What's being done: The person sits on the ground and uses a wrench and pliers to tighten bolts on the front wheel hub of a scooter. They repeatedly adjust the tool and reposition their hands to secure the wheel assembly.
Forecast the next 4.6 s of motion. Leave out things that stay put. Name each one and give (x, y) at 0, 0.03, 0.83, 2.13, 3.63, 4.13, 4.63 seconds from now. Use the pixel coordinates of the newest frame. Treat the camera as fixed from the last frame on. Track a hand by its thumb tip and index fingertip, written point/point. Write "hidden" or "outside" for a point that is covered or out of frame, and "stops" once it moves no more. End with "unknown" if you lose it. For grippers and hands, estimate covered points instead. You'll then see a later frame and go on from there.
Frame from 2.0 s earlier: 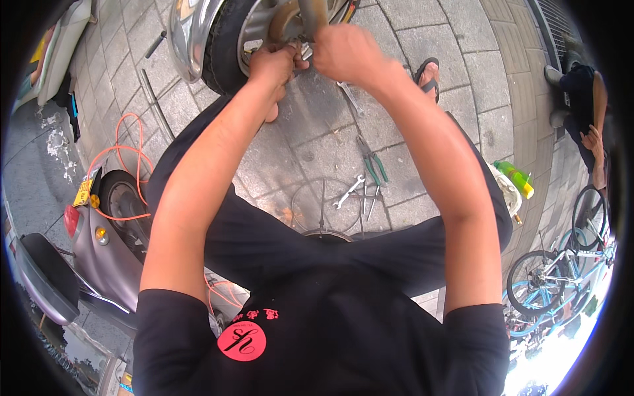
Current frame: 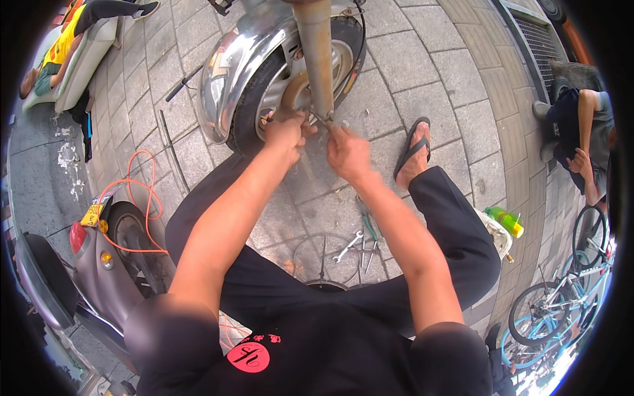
green-handled pliers: (368, 219) (368, 219) (368, 219) (291, 190) (286, 142) (279, 144) (277, 141)
left hand: (301, 112)/(304, 117) (300, 112)/(304, 117) (349, 189)/(346, 196) (295, 203)/(297, 181) (281, 167)/(282, 168) (281, 171)/(283, 168) (276, 174)/(280, 169)
right hand: (330, 140)/(328, 127) (331, 139)/(329, 127) (310, 121)/(320, 120) (331, 132)/(330, 120) (323, 115)/(325, 114) (337, 132)/(340, 127) (324, 139)/(326, 128)

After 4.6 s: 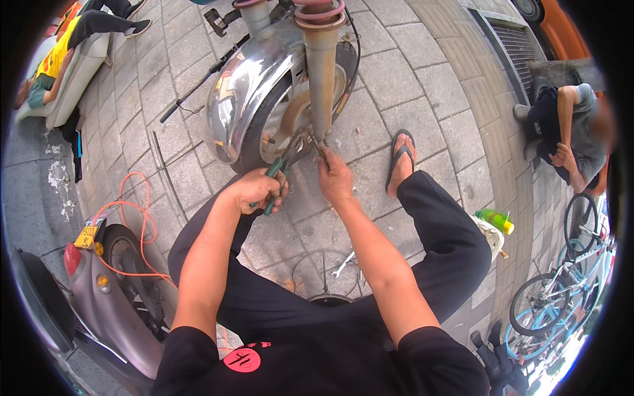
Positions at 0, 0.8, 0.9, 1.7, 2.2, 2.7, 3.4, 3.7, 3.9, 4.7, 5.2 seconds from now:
right hand: (322, 158)/(323, 148) (334, 151)/(341, 153) (331, 161)/(337, 164) (319, 131)/(324, 133) (331, 155)/(334, 151) (330, 152)/(332, 148) (329, 161)/(332, 158) (325, 159)/(327, 154) (329, 157)/(331, 153) (332, 159)/(334, 160) (326, 154)/(328, 149)

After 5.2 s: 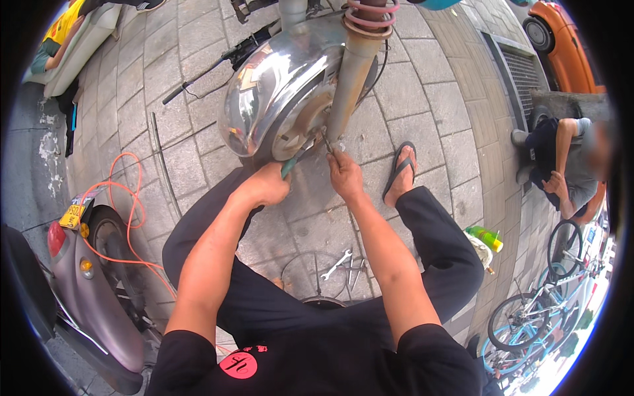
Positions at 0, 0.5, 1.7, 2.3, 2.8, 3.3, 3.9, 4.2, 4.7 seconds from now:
small dark wrench: (329, 147) hidden (328, 146) (332, 145) (336, 144) (335, 147) (328, 148) (331, 147) (350, 166)
right hand: (331, 156)/(333, 152) (333, 133)/(336, 133) (330, 157)/(331, 151) (328, 125)/(337, 128) (342, 156)/(344, 151) (340, 160)/(343, 153) (329, 159)/(331, 152) (330, 157)/(333, 151) (342, 133)/(348, 132)

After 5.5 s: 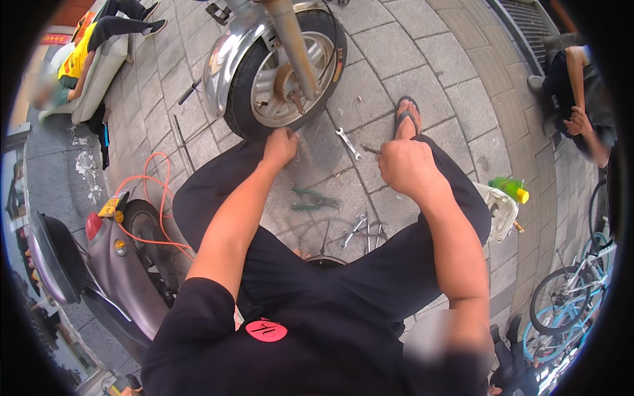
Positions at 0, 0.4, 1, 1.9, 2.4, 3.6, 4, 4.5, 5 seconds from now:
small dark wrench: (372, 150) (376, 157) (365, 163) hidden hidden (352, 166) (351, 168) (354, 174) (370, 179)
left hand: (299, 139)/(292, 136) (303, 115)/(299, 120) (303, 116)/(298, 119) (304, 115)/(301, 115) (302, 106)/(305, 106) (312, 120)/(312, 114) (310, 116)/(315, 114) (309, 110)/(321, 109) (305, 110)/(312, 119)
right hand: (388, 163)/(393, 167) (391, 182)/(389, 178) (385, 178)/(384, 178) (376, 190)/(370, 188) (373, 190)/(369, 189) (368, 173)/(368, 174) (366, 170)/(369, 171) (370, 175)/(374, 177) (383, 185)/(384, 185)

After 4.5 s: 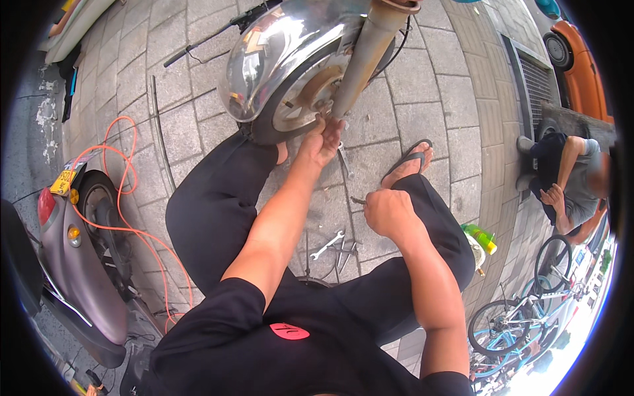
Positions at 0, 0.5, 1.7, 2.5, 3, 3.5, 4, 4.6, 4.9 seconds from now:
small dark wrench: (359, 201) (365, 204) (374, 183) stops
black brake cable with metal rod end: (396, 53) (396, 53) (396, 53) (383, 80) (389, 78) (396, 82) (399, 84) (403, 85) (393, 82)
left hand: (318, 113)/(331, 116) (313, 111)/(317, 123) (327, 166)/(320, 155) (324, 139)/(311, 123) (301, 128)/(303, 112) (307, 126)/(302, 123) (310, 121)/(305, 117) stops
right hand: (375, 206)/(376, 208) (376, 212)/(376, 211) (312, 189)/(319, 186) (309, 110)/(303, 108) (311, 116)/(307, 117) (312, 117)/(302, 120) (311, 144)/(301, 147) (310, 141)/(298, 139) (311, 127)/(301, 127)

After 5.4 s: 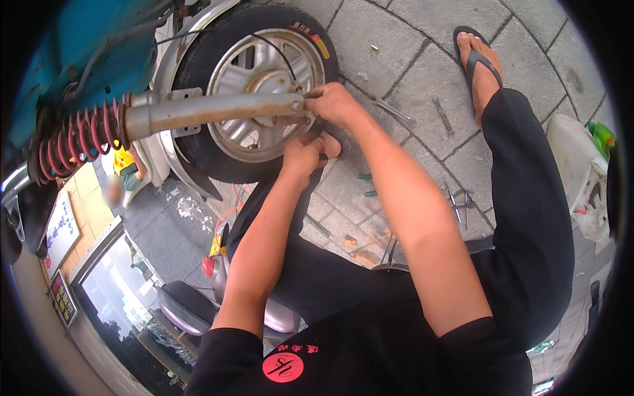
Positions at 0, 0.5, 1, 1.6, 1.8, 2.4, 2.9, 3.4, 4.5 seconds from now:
small metal barrel pin: (374, 48) (374, 48) (377, 49) (330, 111) (314, 123) (309, 122) (307, 122) hidden hidden
black brake cable with metal rod end: (280, 54) (281, 51) (279, 51) (280, 49) (279, 48) (275, 34) (271, 33) (260, 36) (259, 33)
left hand: (322, 140)/(323, 135) (313, 120)/(311, 114) (323, 115)/(317, 111) (325, 124)/(321, 114) (325, 122)/(320, 109) (326, 118)/(325, 110) (325, 118)/(324, 110) (323, 119)/(323, 110) (324, 118)/(319, 117)
right hand: (302, 104)/(305, 100) (303, 100)/(305, 94) (380, 57)/(387, 51) (340, 108)/(345, 103) (329, 118)/(332, 111) (326, 115)/(328, 111) (324, 116)/(328, 113) (330, 114)/(329, 110) (329, 95)/(329, 97)

